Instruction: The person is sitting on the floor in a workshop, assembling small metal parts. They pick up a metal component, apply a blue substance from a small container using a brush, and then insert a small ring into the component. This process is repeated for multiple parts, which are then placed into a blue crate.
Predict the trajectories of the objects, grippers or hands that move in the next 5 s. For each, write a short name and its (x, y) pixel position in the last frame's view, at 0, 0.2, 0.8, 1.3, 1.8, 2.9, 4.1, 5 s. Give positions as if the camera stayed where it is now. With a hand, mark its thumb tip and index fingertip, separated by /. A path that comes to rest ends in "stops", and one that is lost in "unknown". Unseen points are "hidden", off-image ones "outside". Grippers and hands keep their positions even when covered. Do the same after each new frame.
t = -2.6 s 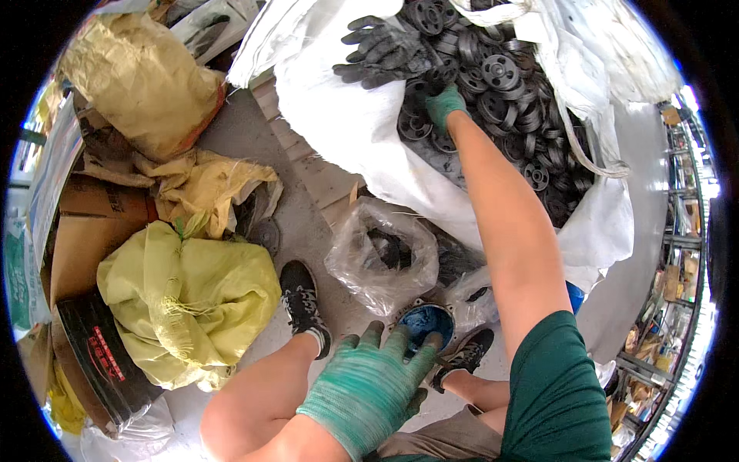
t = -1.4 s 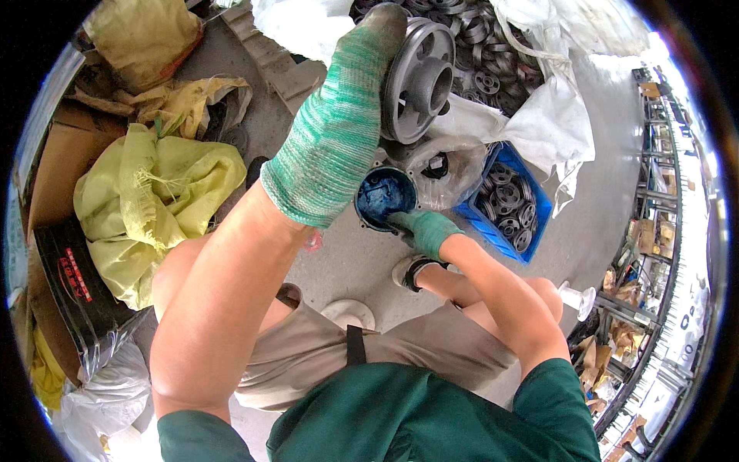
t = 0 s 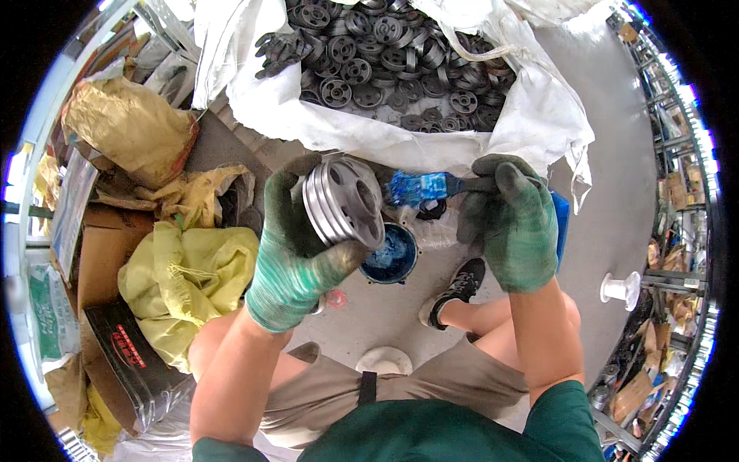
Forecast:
grooved metal piston with holes: (344, 204) (359, 206) (357, 244) (375, 242) (353, 225) (305, 183) (374, 201) (360, 219)
brush with blue-coated bristles: (445, 186) (437, 196) (454, 228) (442, 246) (468, 192) (399, 279) stops
thin black ring: hidden hidden hidden hidden hidden hidden (412, 182) (378, 208)
left hand: (371, 260)/(314, 155) (389, 273)/(318, 158) (288, 197)/(384, 213) (380, 273)/(366, 186) (340, 270)/(335, 170) (291, 225)/(284, 183) (394, 232)/(355, 164) (316, 199)/(346, 178)
right hand: (506, 168)/(477, 166) (498, 175)/(467, 175) (503, 224)/(484, 210) (445, 259)/(444, 239) (493, 173)/(476, 179) (433, 206)/(437, 201) (419, 243)/(421, 220) (409, 230)/(410, 188)

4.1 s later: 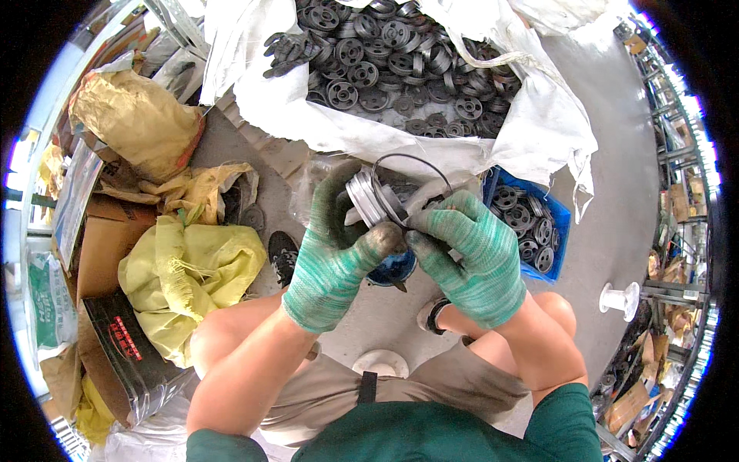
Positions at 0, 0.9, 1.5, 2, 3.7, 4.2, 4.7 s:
grooved metal piston with holes: (374, 202) (361, 220) (382, 249) (382, 274) (182, 149) (168, 154) (173, 152)
thin black ring: (412, 185) (378, 209) (382, 212) (387, 236) hidden hidden hidden
left hand: (393, 232)/(357, 166) (317, 198)/(348, 179) (334, 214)/(381, 201) (367, 273)/(369, 184) (171, 164)/(196, 134) (164, 166)/(188, 135) (160, 169)/(180, 138)
right hand: (417, 244)/(420, 222) (409, 232)/(410, 190) (423, 215)/(416, 176) (429, 239)/(419, 209) (360, 187)/(366, 182) (361, 186)/(368, 180) (369, 178)/(377, 175)

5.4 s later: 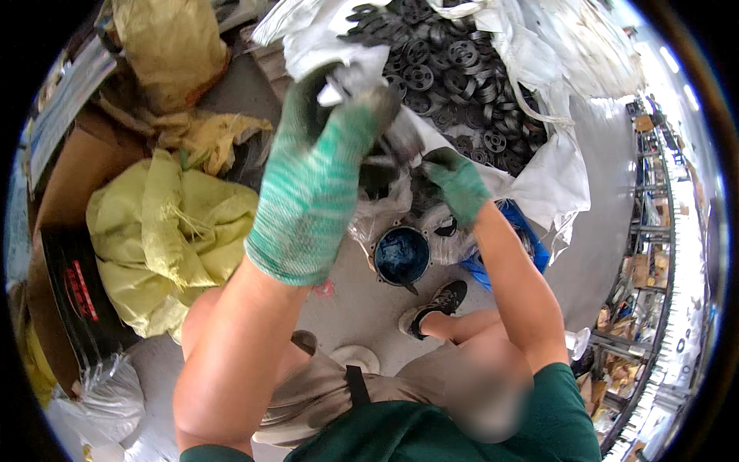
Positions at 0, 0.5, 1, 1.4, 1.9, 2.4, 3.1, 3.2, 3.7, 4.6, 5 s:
grooved metal piston with holes: (375, 115) (467, 187) (476, 202) (463, 209) (475, 225) (465, 226) (471, 257) (475, 274) (469, 270) hidden hidden
thin black ring: hidden (487, 180) (477, 195) (461, 188) (471, 205) (455, 204) (466, 211) (476, 219) hidden hidden hidden
left hand: (371, 94)/(361, 73) (496, 210)/(446, 142) (493, 201)/(457, 155) (453, 178)/(460, 172) (487, 210)/(463, 177) (464, 201)/(453, 178) (468, 209)/(470, 203) (493, 235)/(468, 208) (499, 285)/(447, 201) (441, 313)/(463, 269) (449, 313)/(464, 270)
right hand: (427, 165)/(422, 161) (486, 237)/(499, 218) (492, 240)/(500, 222) (488, 227)/(494, 187) (498, 226)/(488, 200) (479, 236)/(478, 219) (493, 228)/(493, 218) (497, 228)/(496, 217) (494, 279)/(501, 240) (550, 270)/(556, 270) (536, 249)/(534, 247)

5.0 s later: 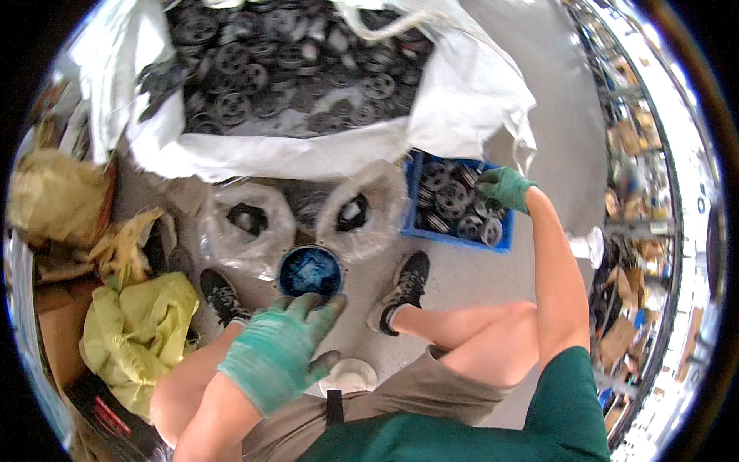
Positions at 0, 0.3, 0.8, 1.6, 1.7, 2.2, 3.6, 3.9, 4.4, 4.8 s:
grooved metal piston with holes: hidden hidden hidden (212, 290) (180, 298) (151, 285) (242, 318) (253, 318) (255, 330) (153, 274)
brush with blue-coated bristles: (324, 304) (324, 304) (324, 304) (324, 304) (324, 304) (319, 285) (341, 302) (316, 289) (301, 277) (311, 287)
left hand: (330, 358)/(333, 299) (311, 348)/(308, 291) (260, 333)/(247, 276) (119, 290)/(204, 238) (124, 281)/(189, 254) (74, 266)/(150, 232) (156, 287)/(269, 273) (171, 296)/(281, 282) (269, 346)/(257, 293) (134, 295)/(124, 239)
right hand: (475, 184)/(474, 181) (328, 117)/(326, 107) (258, 80)/(277, 77) (229, 258)/(204, 189) (276, 282)/(256, 209) (325, 294)/(317, 283) (393, 331)/(361, 325) (347, 340)/(321, 336) (333, 274)/(317, 281) (313, 311)/(314, 290)

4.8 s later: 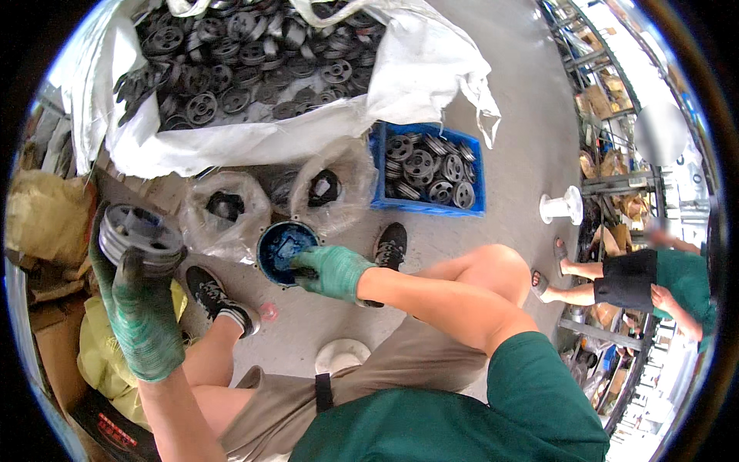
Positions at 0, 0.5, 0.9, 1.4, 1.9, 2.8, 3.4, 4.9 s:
grooved metal piston with holes: (142, 239) (126, 245) (133, 256) (275, 218) (266, 187) (249, 196) (255, 194) (302, 204)
thin black ring: hidden hidden hidden hidden (323, 167) (304, 178) (297, 169) hidden
left hand: (124, 252)/(116, 214) (101, 261)/(107, 228) (117, 259)/(132, 233) (264, 220)/(275, 201) (275, 203)/(280, 168) (244, 200)/(242, 170) (241, 198)/(269, 179) (301, 215)/(274, 173)
right hand: (298, 282)/(298, 263) (325, 198)/(328, 190) (333, 197)/(336, 188) (334, 172)/(329, 158) (304, 232)/(309, 204) (305, 249)/(307, 229) (311, 251)/(302, 219) (340, 243)/(346, 223)

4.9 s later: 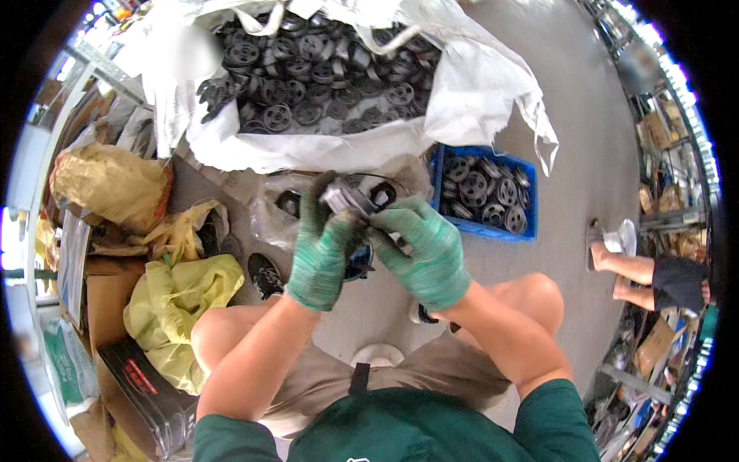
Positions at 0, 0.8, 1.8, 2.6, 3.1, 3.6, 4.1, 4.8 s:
grooved metal piston with holes: (349, 202) (317, 246) (326, 251) (335, 285) (356, 306) (335, 289) (226, 252) (138, 260)
thin black ring: hidden (337, 220) (326, 242) (341, 261) hidden hidden hidden hidden
left hand: (345, 209)/(331, 176) (297, 240)/(307, 227) (295, 245)/(310, 223) (315, 276)/(331, 234) (368, 329)/(362, 263) (329, 300)/(318, 243) (208, 252)/(218, 238) (137, 266)/(138, 245)
right hand: (375, 237)/(379, 220) (349, 285)/(339, 263) (357, 253)/(353, 224) (376, 277)/(362, 255) (405, 256)/(393, 230) (363, 310)/(359, 293) (373, 230)/(374, 215) (306, 199)/(310, 201)

